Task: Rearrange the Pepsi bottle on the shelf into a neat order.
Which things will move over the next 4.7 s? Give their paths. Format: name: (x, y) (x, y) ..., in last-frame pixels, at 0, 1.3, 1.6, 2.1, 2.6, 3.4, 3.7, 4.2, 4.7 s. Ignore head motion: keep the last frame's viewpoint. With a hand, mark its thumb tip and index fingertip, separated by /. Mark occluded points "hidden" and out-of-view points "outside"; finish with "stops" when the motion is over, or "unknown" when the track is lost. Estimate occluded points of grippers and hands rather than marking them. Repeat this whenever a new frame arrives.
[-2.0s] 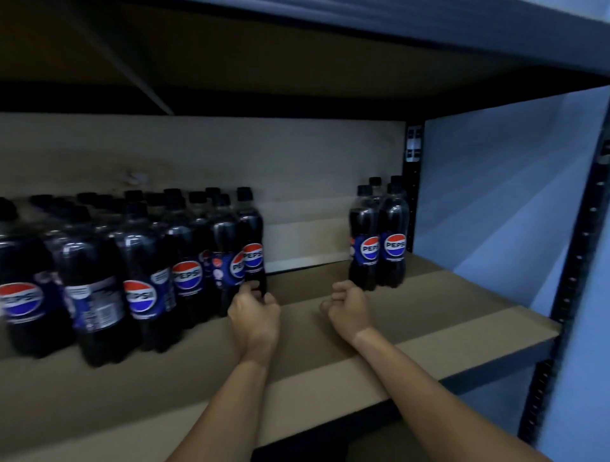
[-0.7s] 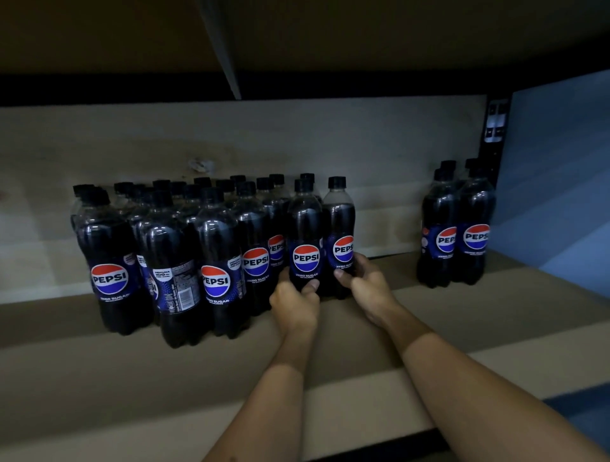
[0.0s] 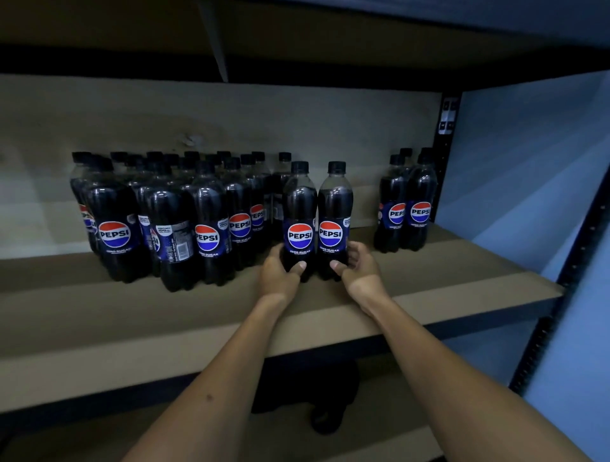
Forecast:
Pepsi bottle: (299, 222) (400, 221) (457, 219) (476, 212) (479, 210) (473, 219) stops
Pepsi bottle: (334, 221) (440, 224) (498, 220) (516, 214) stops
left hand: (306, 265)/(287, 246) (407, 268)/(387, 256) (465, 260)/(439, 251) (485, 252)/(456, 245) (486, 251)/(459, 242) (467, 258)/(445, 248) (423, 275)/(420, 270) (279, 279)/(281, 277) (193, 266)/(157, 258)
right hand: (332, 267)/(344, 248) (431, 271)/(442, 244) (487, 266)/(495, 245) (508, 256)/(515, 236) (512, 255)/(519, 233) (517, 265)/(523, 254) (491, 285)/(486, 282) (351, 293)/(353, 288) (214, 271)/(235, 255)

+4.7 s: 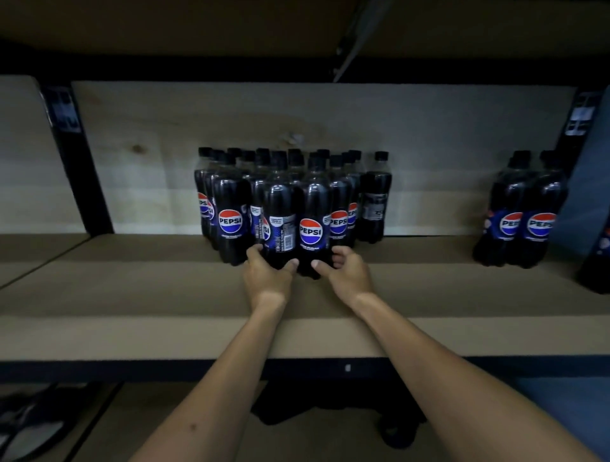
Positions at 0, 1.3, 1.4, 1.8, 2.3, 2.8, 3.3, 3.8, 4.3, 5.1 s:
Pepsi bottle: (279, 215) (292, 224) (292, 225) (294, 226) (354, 234) (468, 246) (485, 247) (490, 247) (499, 248) (519, 253)
Pepsi bottle: (315, 216) (332, 225) (331, 224) (332, 225) (401, 237) (538, 254) (556, 256) (557, 254) (561, 255) (574, 258)
left hand: (296, 258)/(264, 247) (292, 279)/(284, 251) (297, 277)/(282, 253) (291, 277)/(283, 252) (361, 292)/(345, 265) (490, 307)/(467, 278) (497, 306)/(476, 280) (493, 309)/(476, 279) (495, 310)/(475, 280) (491, 325)/(459, 285)
right hand: (313, 265)/(330, 252) (318, 283)/(336, 256) (321, 284)/(336, 256) (320, 280)/(337, 254) (392, 296)/(403, 268) (534, 318)/(539, 287) (554, 321)/(555, 286) (545, 318)/(553, 284) (546, 318)/(553, 284) (545, 318)/(575, 301)

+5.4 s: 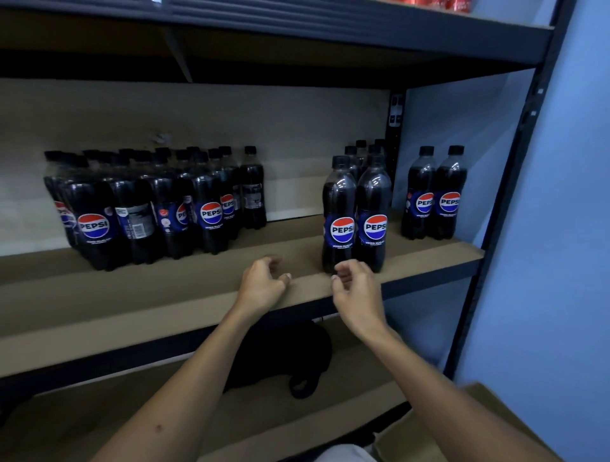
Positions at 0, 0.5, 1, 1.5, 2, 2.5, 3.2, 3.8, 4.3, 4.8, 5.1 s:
Pepsi bottle: (171, 208) (171, 208) (171, 208) (174, 206) (194, 214) (196, 213) (203, 214) (258, 203) (258, 206) stops
Pepsi bottle: (209, 204) (209, 204) (209, 204) (211, 203) (223, 209) (226, 210) (232, 209) (280, 199) stops
left hand: (289, 275)/(278, 258) (180, 280)/(169, 256) (183, 239)/(163, 239) (191, 231)/(166, 239) (198, 247)/(192, 240) (204, 255)/(185, 245) (209, 257)/(193, 239) (260, 239)/(246, 227) (260, 242)/(245, 228) (259, 249)/(248, 233) (257, 249)/(248, 234)
right hand: (335, 276)/(335, 267) (236, 270)/(238, 261) (211, 242)/(230, 224) (208, 242)/(223, 225) (218, 250)/(231, 230) (222, 254)/(237, 234) (229, 250)/(246, 232) (281, 236)/(288, 228) (282, 239)/(291, 226) stops

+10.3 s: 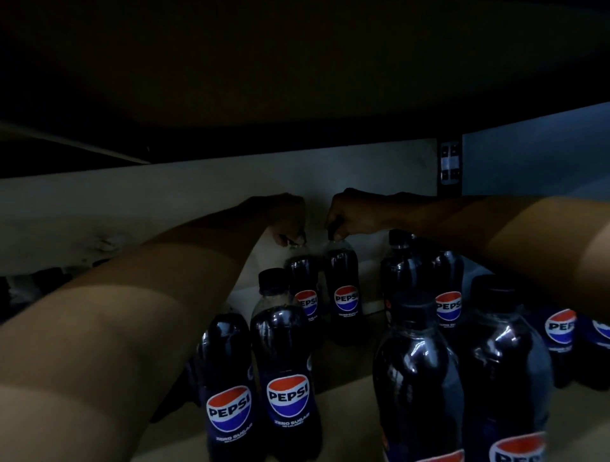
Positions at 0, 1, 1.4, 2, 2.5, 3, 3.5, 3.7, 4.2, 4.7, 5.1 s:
Pepsi bottle: (342, 284) (343, 284) (342, 285) (314, 279) (314, 279) (314, 279) (314, 279) (314, 279) hidden hidden hidden
Pepsi bottle: hidden hidden hidden hidden outside outside (54, 375) (39, 383) outside hidden hidden
right hand: (334, 239)/(334, 233) (336, 236)/(333, 231) (335, 237)/(331, 232) (318, 212)/(317, 192) (126, 248)/(136, 229) outside/(63, 436) outside/(65, 423) outside/(49, 434) outside unknown

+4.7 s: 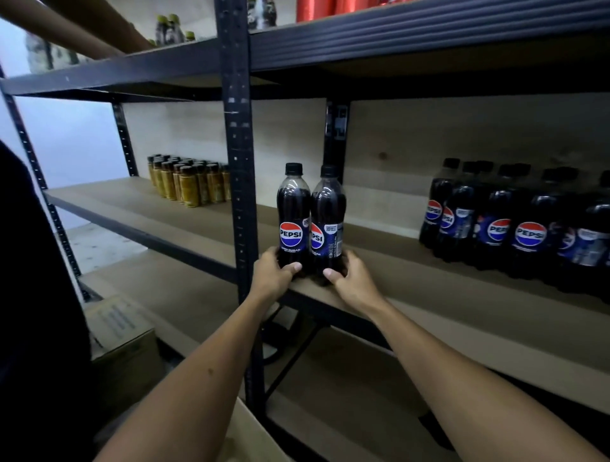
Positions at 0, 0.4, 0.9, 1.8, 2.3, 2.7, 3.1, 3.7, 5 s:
Pepsi bottle: (459, 214) (459, 214) (459, 214) (459, 214) (459, 214) (459, 214) (461, 212) (452, 212) (376, 200)
Pepsi bottle: (498, 219) (498, 219) (498, 219) (498, 219) (498, 219) (498, 219) (498, 218) (487, 216) (401, 203)
left hand: (299, 263)/(287, 248) (295, 260)/(287, 247) (299, 264)/(283, 251) (296, 273)/(279, 250) (373, 286)/(377, 288) (426, 272)/(430, 273) (459, 250)/(444, 235) (445, 251)/(433, 235) (378, 230)/(366, 225)
right hand: (326, 273)/(330, 253) (316, 270)/(320, 253) (320, 271)/(323, 251) (334, 273)/(348, 263) (435, 294)/(437, 286) (488, 273)/(500, 263) (476, 257)/(508, 233) (478, 258)/(495, 240) (392, 236)/(406, 227)

